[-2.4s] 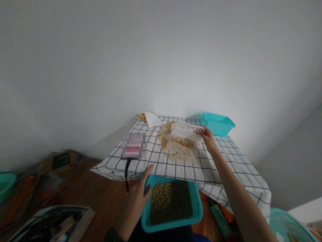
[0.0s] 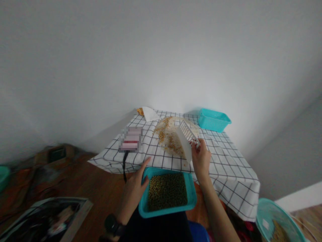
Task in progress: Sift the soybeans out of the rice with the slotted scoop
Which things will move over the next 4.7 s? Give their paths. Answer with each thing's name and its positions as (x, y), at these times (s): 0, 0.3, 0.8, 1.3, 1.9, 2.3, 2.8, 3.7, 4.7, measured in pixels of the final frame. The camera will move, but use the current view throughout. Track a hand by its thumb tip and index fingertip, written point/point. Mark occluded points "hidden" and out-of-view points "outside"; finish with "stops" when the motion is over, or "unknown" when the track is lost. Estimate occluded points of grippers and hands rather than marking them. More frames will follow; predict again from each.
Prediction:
white slotted scoop: (187, 139) (190, 140) (214, 173) (200, 171) (203, 180) (201, 170) (217, 176) (207, 177) (201, 177)
right hand: (194, 143)/(193, 142) (199, 143)/(199, 142) (229, 178)/(229, 175) (215, 171)/(214, 168) (222, 178)/(220, 175) (211, 176)/(212, 171) (237, 187)/(233, 182) (218, 187)/(216, 186) (219, 182)/(214, 184)

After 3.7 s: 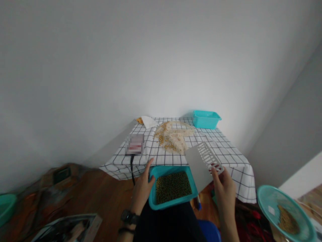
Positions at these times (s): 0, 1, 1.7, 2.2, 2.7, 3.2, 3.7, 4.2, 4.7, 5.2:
white slotted scoop: (203, 165) (198, 165) (192, 163) (185, 139) (175, 139) (173, 140) (175, 141) (177, 141) (190, 149) (176, 152)
right hand: (212, 169)/(211, 171) (212, 166)/(209, 169) (206, 163)/(203, 166) (196, 139)/(194, 142) (184, 134)/(183, 138) (182, 135)/(182, 139) (186, 137)/(185, 141) (189, 139)/(187, 142) (202, 146)/(201, 150) (188, 148)/(187, 152)

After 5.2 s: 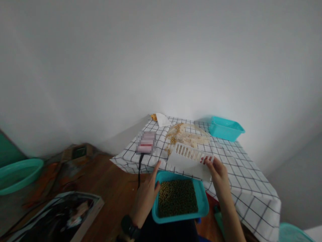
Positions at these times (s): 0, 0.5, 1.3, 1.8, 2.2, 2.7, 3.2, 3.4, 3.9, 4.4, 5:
white slotted scoop: (190, 161) (213, 168) (211, 171) (211, 172) (213, 175) (213, 178) (214, 175) (212, 176) (215, 176) (211, 176) (207, 172)
right hand: (206, 160)/(203, 164) (230, 172)/(227, 174) (228, 176)/(223, 176) (229, 177)/(224, 178) (232, 180)/(227, 182) (234, 183)/(229, 183) (233, 179)/(228, 179) (230, 180)/(226, 181) (234, 181)/(230, 181) (229, 180)/(225, 181) (224, 176)/(219, 178)

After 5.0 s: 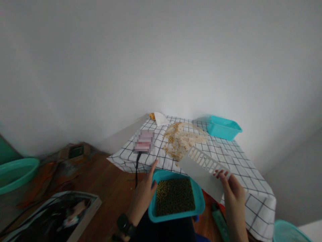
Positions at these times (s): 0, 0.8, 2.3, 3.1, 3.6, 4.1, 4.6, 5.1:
white slotted scoop: (204, 171) (210, 168) (211, 170) (208, 169) (205, 169) (201, 168) (206, 168) (203, 166)
right hand: (221, 175)/(216, 177) (228, 174)/(223, 175) (227, 175)/(223, 177) (223, 173)/(219, 175) (220, 172)/(216, 172) (215, 172)/(211, 172) (223, 172)/(218, 173) (218, 171)/(214, 172)

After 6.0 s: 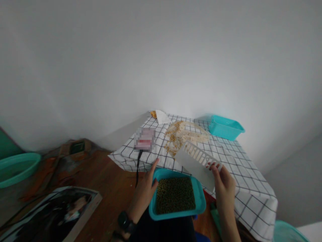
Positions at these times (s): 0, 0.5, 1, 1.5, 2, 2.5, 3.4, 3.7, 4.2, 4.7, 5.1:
white slotted scoop: (198, 164) (192, 159) (191, 158) (189, 154) (190, 158) (188, 156) (185, 158) (184, 161) (180, 156) (182, 164) (192, 175)
right hand: (213, 167)/(208, 167) (207, 161)/(203, 163) (205, 159)/(201, 162) (202, 156)/(200, 160) (204, 161)/(201, 163) (200, 159)/(198, 162) (200, 166)/(197, 168) (199, 167)/(196, 169) (195, 161)/(193, 163) (198, 165)/(194, 168) (213, 182)/(208, 179)

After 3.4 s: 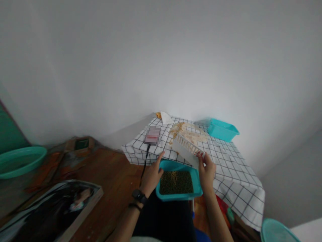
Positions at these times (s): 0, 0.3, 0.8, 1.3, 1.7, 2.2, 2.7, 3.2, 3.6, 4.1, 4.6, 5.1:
white slotted scoop: (187, 149) (187, 151) (183, 148) (185, 154) (193, 162) (201, 155) (196, 153) (189, 150) (188, 148) stops
right hand: (199, 155)/(197, 158) (199, 155)/(196, 158) (196, 150)/(194, 154) (198, 155)/(195, 158) (210, 167)/(205, 166) (215, 163)/(211, 162) (207, 161)/(204, 160) (202, 157)/(197, 156) (200, 154)/(195, 153) (199, 155)/(195, 155) stops

